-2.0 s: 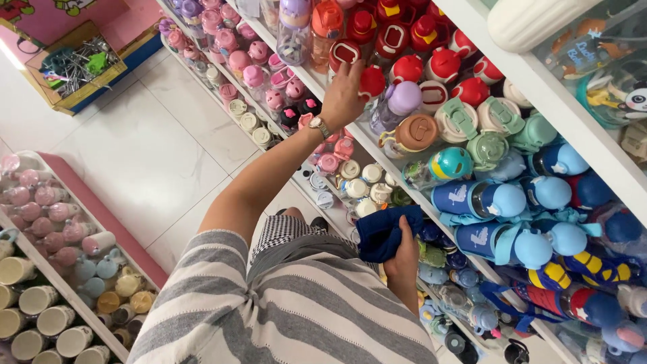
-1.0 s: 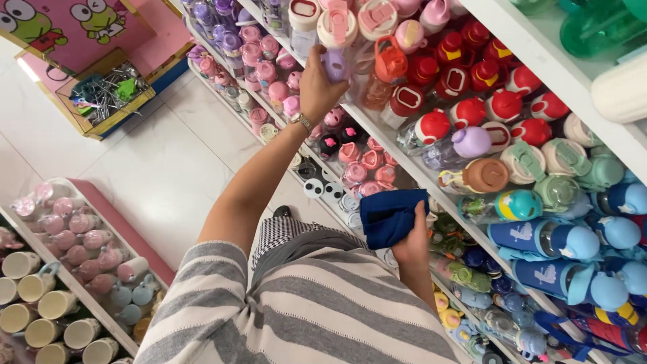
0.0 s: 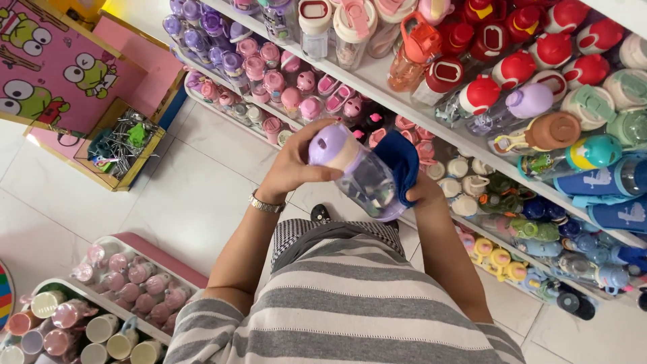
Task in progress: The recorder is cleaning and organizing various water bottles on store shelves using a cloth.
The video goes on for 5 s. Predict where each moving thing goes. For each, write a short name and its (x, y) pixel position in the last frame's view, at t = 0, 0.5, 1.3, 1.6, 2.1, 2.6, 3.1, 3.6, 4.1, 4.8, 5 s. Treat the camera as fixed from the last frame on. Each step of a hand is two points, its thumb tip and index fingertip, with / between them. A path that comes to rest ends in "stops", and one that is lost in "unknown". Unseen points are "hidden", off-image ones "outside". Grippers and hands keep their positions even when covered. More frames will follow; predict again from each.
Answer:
dark blue cloth: (400, 162) (394, 198) (420, 200) (422, 200) (420, 196) (421, 199) (419, 198) (422, 196) (419, 181) (441, 171) (441, 185)
clear bottle with lavender lid and peach band: (356, 172) (383, 161) (389, 61) (390, 46) (375, 52) stops
clear bottle with flat dark red lid: (440, 80) (440, 80) (440, 80) (440, 80) (440, 80) (440, 80) (435, 73) (436, 71) (424, 136) (417, 177) (424, 159)
left hand: (336, 177)/(338, 123) (377, 168)/(355, 126) (392, 77)/(378, 31) (389, 65)/(373, 18) (412, 78)/(417, 14) (407, 76)/(423, 27) (430, 80)/(446, 59) (426, 86)/(449, 68) (406, 158)/(409, 118) (412, 185)/(421, 138) (412, 166)/(403, 130)
right hand: (404, 200)/(376, 156) (428, 166)/(405, 153) (434, 195)/(433, 187) (437, 193)/(435, 185) (435, 190)/(431, 182) (436, 192)/(434, 185) (432, 190)/(429, 183) (436, 188)/(433, 181) (405, 182)/(440, 153) (447, 188)/(429, 164) (469, 158)/(440, 144)

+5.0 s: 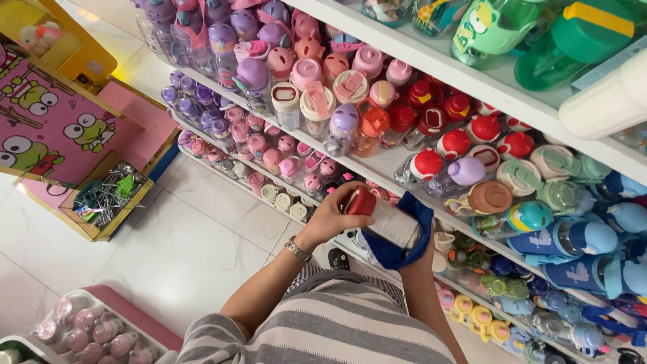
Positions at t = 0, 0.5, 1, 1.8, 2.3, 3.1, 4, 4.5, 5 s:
dark blue cloth: (404, 241) (402, 240) (404, 249) (405, 243) (394, 241) (328, 218) (315, 205) (287, 240) (323, 212)
clear bottle with flat dark red lid: (382, 217) (387, 190) (399, 144) (389, 150) stops
clear bottle with white lid and red oval: (286, 103) (286, 103) (286, 103) (286, 103) (279, 101) (289, 214) (251, 234) (247, 274) (280, 243)
left hand: (371, 224)/(367, 189) (386, 206)/(384, 169) (404, 148)/(412, 135) (286, 99)/(268, 70) (292, 112)/(271, 83) (313, 218)/(287, 190) (294, 224)/(281, 192) (316, 261)/(300, 227) (320, 260)/(298, 214)
right hand: (428, 218)/(403, 203) (414, 232)/(406, 224) (415, 242)/(410, 235) (414, 234)/(409, 227) (402, 230)/(397, 225) (325, 239)/(316, 185) (293, 221)/(294, 190) (273, 249)/(263, 224) (310, 202)/(306, 195)

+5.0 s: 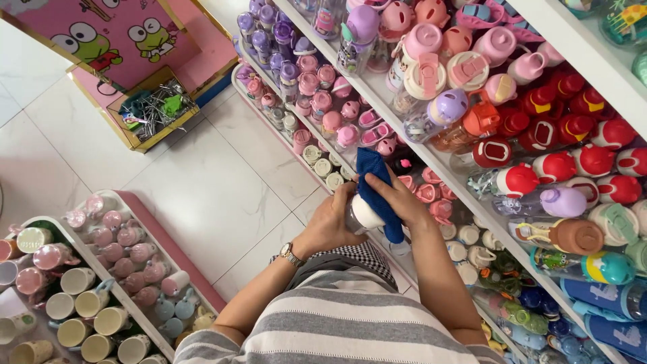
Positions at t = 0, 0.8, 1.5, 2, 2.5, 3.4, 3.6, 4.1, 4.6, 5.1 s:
dark blue cloth: (378, 190) (411, 216) (415, 200) (395, 183) (352, 102) (378, 110) (352, 129) (330, 180) (365, 193) (384, 201)
clear bottle with white lid and red oval: (364, 212) (412, 54) stops
clear bottle with purple dome lid and teal latch: (358, 36) (358, 36) (355, 43) (342, 47) (324, 105) (334, 114) (312, 96) (340, 124) (372, 78) (391, 71)
left hand: (365, 237)/(356, 185) (397, 96)/(379, 53) (351, 81)/(322, 52) (355, 81)/(334, 42) (331, 156)/(340, 111) (337, 150)/(344, 112) (324, 121)/(319, 89) (346, 148)/(322, 92) (384, 110)/(372, 70) (393, 96)/(381, 50)
right hand: (370, 177)/(364, 167) (424, 194)/(404, 191) (428, 176)/(408, 175) (419, 172)/(401, 167) (329, 123)/(328, 78) (383, 117)/(362, 108) (342, 137)/(347, 120) (360, 144)/(338, 134) (386, 184)/(374, 178) (405, 192)/(395, 186)

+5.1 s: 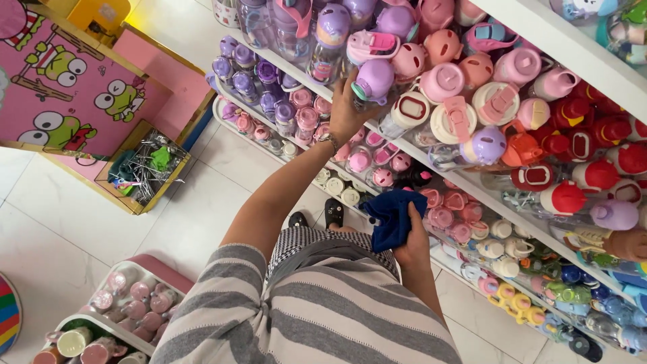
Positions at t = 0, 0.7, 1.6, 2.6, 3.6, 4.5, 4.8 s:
dark blue cloth: (392, 217) (389, 211) (399, 154) (365, 159) (341, 187) (386, 192) (382, 185)
clear bottle with lavender lid, peach band and pink print: (329, 40) (340, 38) (317, 103) (272, 181) (297, 139) (307, 40) (311, 29)
left hand: (378, 110)/(355, 67) (345, 66)/(316, 46) (331, 146)/(305, 115) (330, 195)/(301, 145) (339, 168)/(304, 132) (331, 84)/(297, 58) (333, 84)/(303, 58)
right hand: (412, 204)/(400, 198) (405, 196)/(395, 192) (398, 165)/(390, 149) (352, 179)/(348, 164) (352, 162)/(335, 158) (389, 184)/(384, 179) (384, 179)/(379, 174)

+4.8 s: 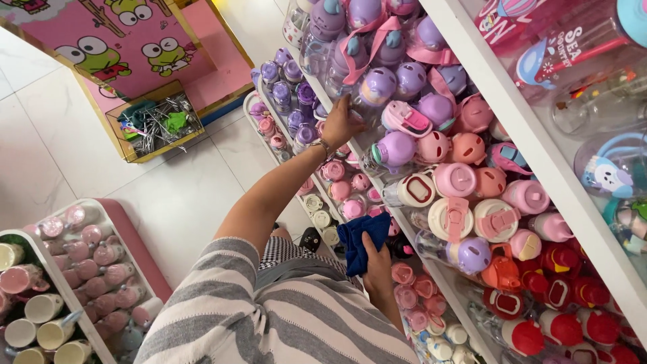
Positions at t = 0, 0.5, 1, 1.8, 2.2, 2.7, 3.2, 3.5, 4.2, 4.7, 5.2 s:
dark blue cloth: (362, 240) (356, 232) (318, 218) (350, 174) (294, 113) (319, 207) (374, 211) (342, 196) (310, 192) (316, 215) (313, 209)
clear bottle with lavender lid and blue knob: (322, 35) (322, 35) (336, 44) (296, 82) (220, 73) (300, 137) (303, 170) (315, 147) (324, 64) (347, 59) (348, 61)
left hand: (364, 127)/(349, 92) (329, 90)/(305, 62) (342, 95)/(328, 57) (305, 144)/(310, 100) (284, 162)/(299, 107) (266, 174)/(303, 123) (257, 188)/(310, 189) (283, 182)/(313, 155) (330, 116)/(324, 70) (341, 102)/(331, 60) (326, 99)/(323, 59)
right hand: (367, 235)/(364, 228) (359, 225)/(358, 218) (322, 216)/(326, 210) (326, 185)/(342, 174) (300, 112)/(342, 84) (324, 194)/(338, 182) (365, 185)/(353, 163) (344, 200)/(336, 194) (334, 188)/(322, 177) (341, 216)/(332, 203) (339, 207)/(328, 196)

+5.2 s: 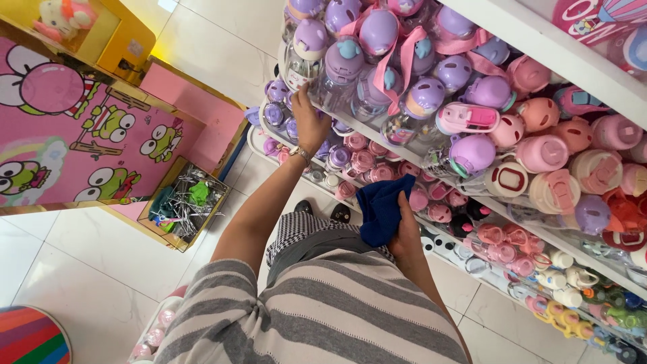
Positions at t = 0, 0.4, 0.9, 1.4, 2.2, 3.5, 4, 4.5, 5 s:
dark blue cloth: (382, 209) (385, 210) (381, 208) (352, 157) (390, 199) (380, 205) (376, 204) (366, 203) (364, 202)
small clear bottle with lilac lid and cream collar: (305, 53) (316, 54) (292, 59) (333, 176) (363, 236) (290, 103) (304, 66) (306, 58) (298, 43)
left hand: (330, 111)/(308, 81) (323, 88)/(290, 45) (306, 91)/(275, 54) (344, 185)/(329, 131) (363, 236)/(368, 189) (313, 126)/(270, 94) (315, 98)/(290, 60) (303, 101)/(281, 66) (483, 16)/outside
right hand: (404, 194)/(386, 190) (408, 195)/(389, 191) (404, 192)/(385, 190) (349, 171)/(362, 128) (389, 198)/(415, 150) (404, 186)/(378, 178) (405, 192)/(389, 182) (397, 195)/(381, 184) (395, 196)/(378, 183)

